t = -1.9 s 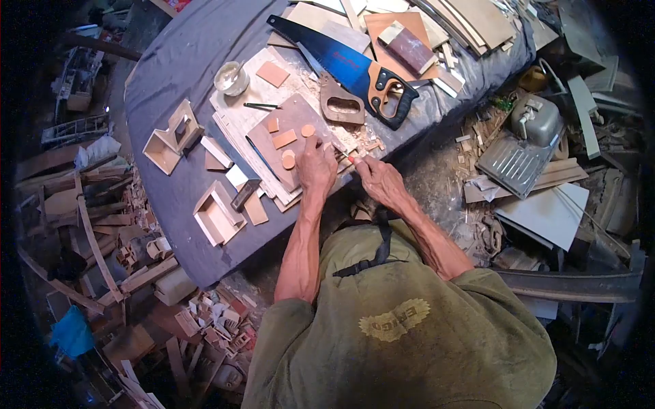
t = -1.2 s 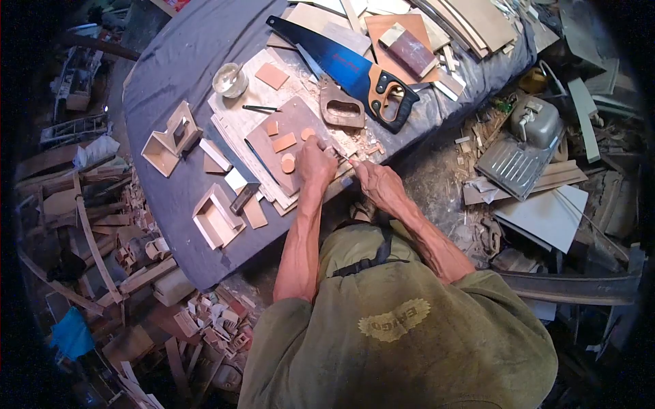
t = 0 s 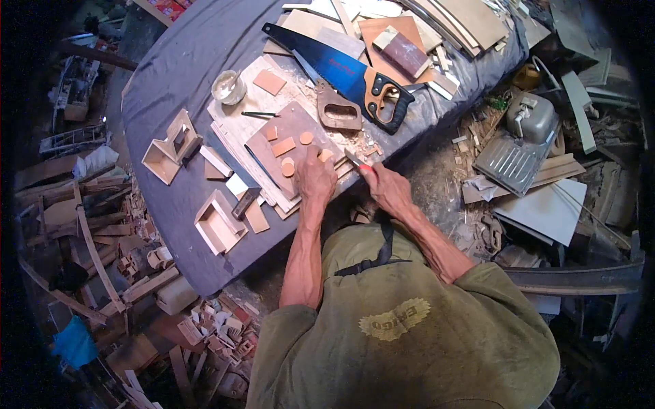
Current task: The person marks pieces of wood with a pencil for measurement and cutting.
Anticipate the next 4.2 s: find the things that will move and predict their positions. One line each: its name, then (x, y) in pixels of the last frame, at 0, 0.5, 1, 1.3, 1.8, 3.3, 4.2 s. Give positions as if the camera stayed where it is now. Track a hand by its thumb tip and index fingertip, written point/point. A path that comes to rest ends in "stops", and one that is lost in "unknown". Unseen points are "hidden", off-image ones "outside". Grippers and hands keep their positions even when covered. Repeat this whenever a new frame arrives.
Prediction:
red utility knife: (361, 167) (353, 164) (349, 170) stops
right hand: (365, 169)/(375, 173) (353, 174)/(357, 173) (349, 173)/(360, 180) (350, 178)/(356, 177) (347, 166)/(351, 171) (349, 174)/(354, 174) (349, 176)/(352, 179)

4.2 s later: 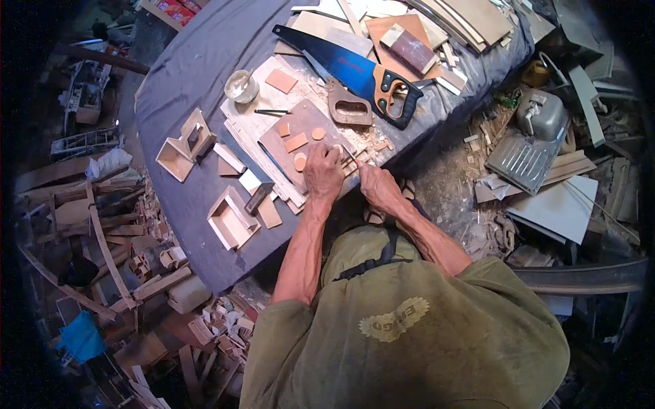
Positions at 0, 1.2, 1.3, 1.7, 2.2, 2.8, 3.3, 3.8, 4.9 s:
right hand: (360, 169)/(363, 173) (362, 163)/(372, 177) (362, 163)/(372, 175) (366, 154)/(363, 179) (365, 164)/(372, 168) (362, 162)/(370, 164) (363, 159)/(369, 164) (366, 175)/(375, 178) (366, 164)/(372, 160)

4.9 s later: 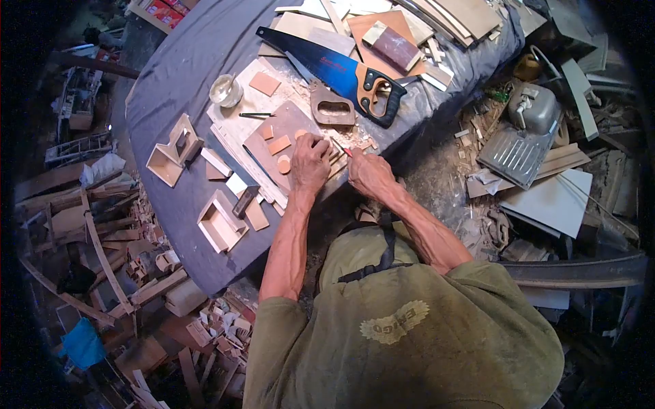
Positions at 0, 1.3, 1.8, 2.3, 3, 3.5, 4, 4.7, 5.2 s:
left hand: (328, 149)/(328, 146) (328, 149)/(328, 144) (328, 147)/(328, 141) (328, 148)/(327, 138) (323, 146)/(311, 140) (327, 143)/(315, 146) (328, 146)/(317, 146) (326, 154)/(321, 141) (327, 151)/(322, 139)
right hand: (349, 164)/(355, 160) (350, 164)/(357, 162) (350, 162)/(356, 163) (349, 161)/(358, 167) (354, 165)/(357, 165) (349, 161)/(362, 168) (349, 160)/(357, 165) (356, 159)/(358, 168) (355, 157)/(359, 176)

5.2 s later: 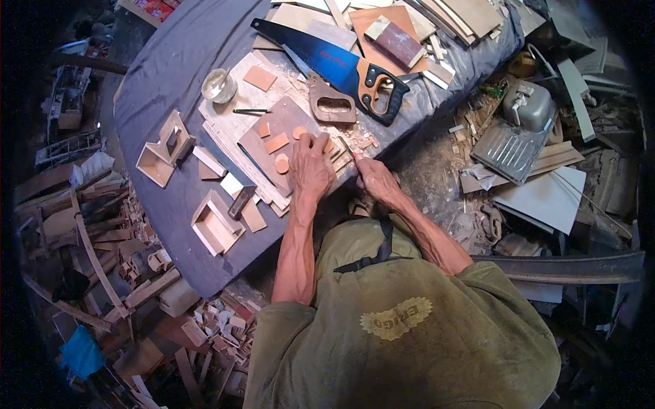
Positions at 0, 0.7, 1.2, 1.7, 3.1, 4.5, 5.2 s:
right hand: (358, 157)/(361, 176) (349, 165)/(356, 167) (349, 162)/(358, 171) (351, 159)/(354, 163) stops

